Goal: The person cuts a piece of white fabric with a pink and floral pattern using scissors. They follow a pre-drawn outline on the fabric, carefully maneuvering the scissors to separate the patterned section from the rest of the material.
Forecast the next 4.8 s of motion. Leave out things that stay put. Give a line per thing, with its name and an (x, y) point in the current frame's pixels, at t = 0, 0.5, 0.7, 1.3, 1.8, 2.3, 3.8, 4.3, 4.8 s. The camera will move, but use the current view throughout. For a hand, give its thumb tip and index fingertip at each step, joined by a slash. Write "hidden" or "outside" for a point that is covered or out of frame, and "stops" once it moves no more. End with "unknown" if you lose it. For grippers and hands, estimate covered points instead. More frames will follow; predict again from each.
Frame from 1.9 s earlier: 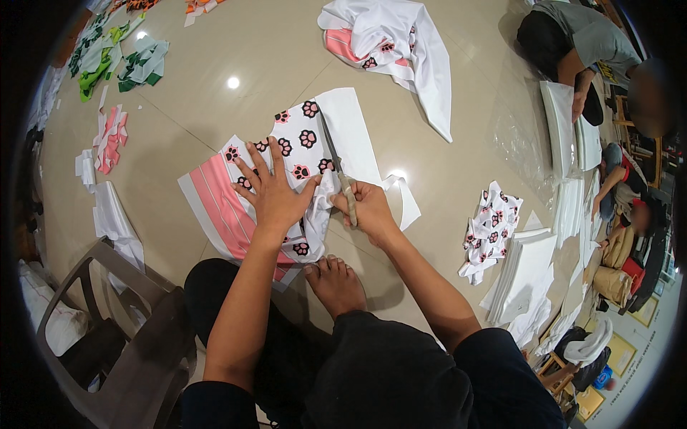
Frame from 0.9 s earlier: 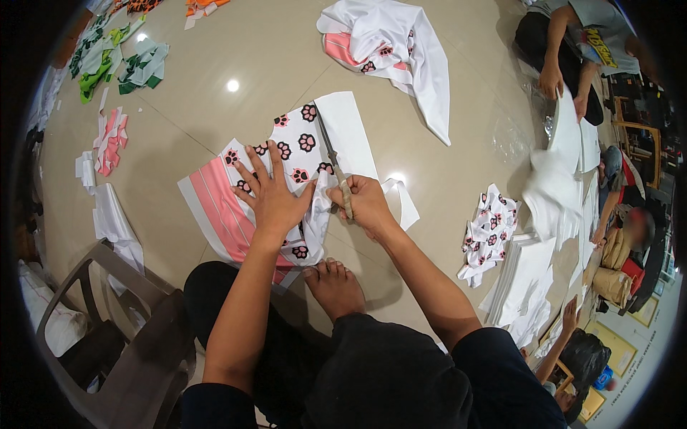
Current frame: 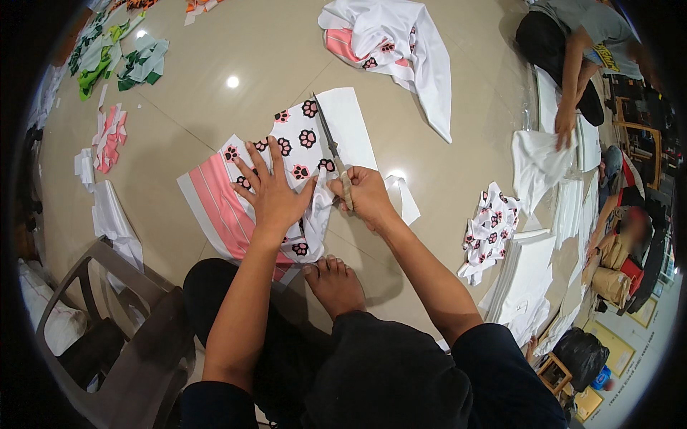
large scissors with wrapped handles: (336, 153) (337, 154) (337, 154) (365, 151) (451, 209) (450, 242) (407, 259) (399, 268) (392, 276)
white paw-print fabric panel with pink stripes: hidden hidden (268, 188) (250, 188) (252, 187) (280, 195) (322, 179) (308, 169) (288, 166)
white fabric offcut strip: (353, 137) (353, 137) (353, 137) (347, 138) (411, 190) (441, 223) stops
right hand: (329, 184)/(339, 188) (331, 184)/(340, 186) (332, 186)/(339, 188) (359, 183)/(372, 185) (435, 224)/(445, 231) (432, 262)/(436, 266) (393, 281)/(405, 288) (391, 292)/(402, 296) (385, 302)/(394, 303)

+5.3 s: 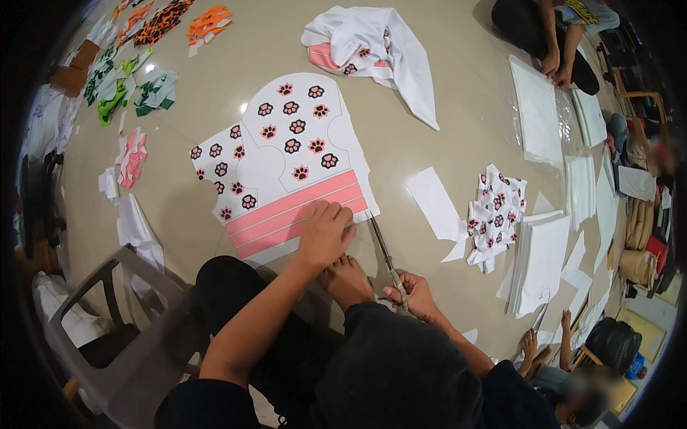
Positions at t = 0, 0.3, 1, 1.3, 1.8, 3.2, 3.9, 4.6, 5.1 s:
large scissors with wrapped handles: (390, 264) (388, 259) (389, 256) (390, 256) (390, 255) (389, 249) (389, 248) (386, 242) (387, 243)
left hand: (350, 224)/(348, 214) (359, 226)/(358, 214) stops
right hand: (385, 290)/(397, 291) (382, 285)/(395, 288) (384, 282)/(395, 285) (385, 282)/(398, 286) (386, 281)/(401, 286) (384, 274)/(401, 277) (388, 276)/(398, 280) (383, 268)/(396, 272) (385, 270)/(397, 273)

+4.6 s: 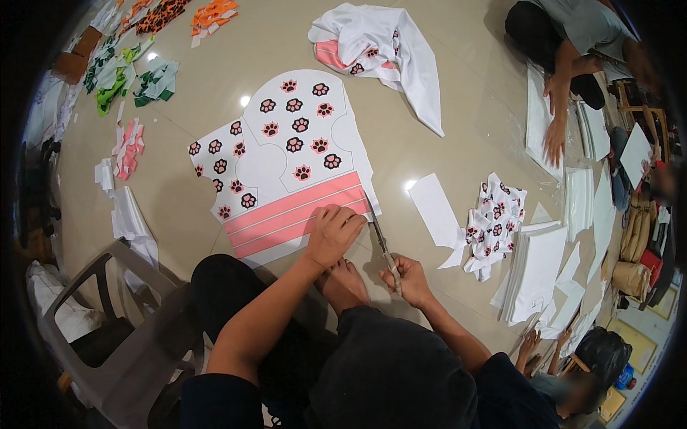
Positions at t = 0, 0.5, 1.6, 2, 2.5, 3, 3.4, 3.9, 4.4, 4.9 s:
large scissors with wrapped handles: (384, 247) (384, 247) (383, 241) (381, 238) (381, 238) (380, 235) (380, 234) (379, 233) stops
right hand: (380, 272)/(393, 277) (382, 275)/(393, 278) (379, 269)/(392, 272) (377, 267)/(390, 270) (376, 266)/(390, 271) (376, 264)/(389, 269) (376, 261)/(388, 265) (376, 262)/(388, 266) (374, 256)/(384, 260) (373, 255)/(384, 259)

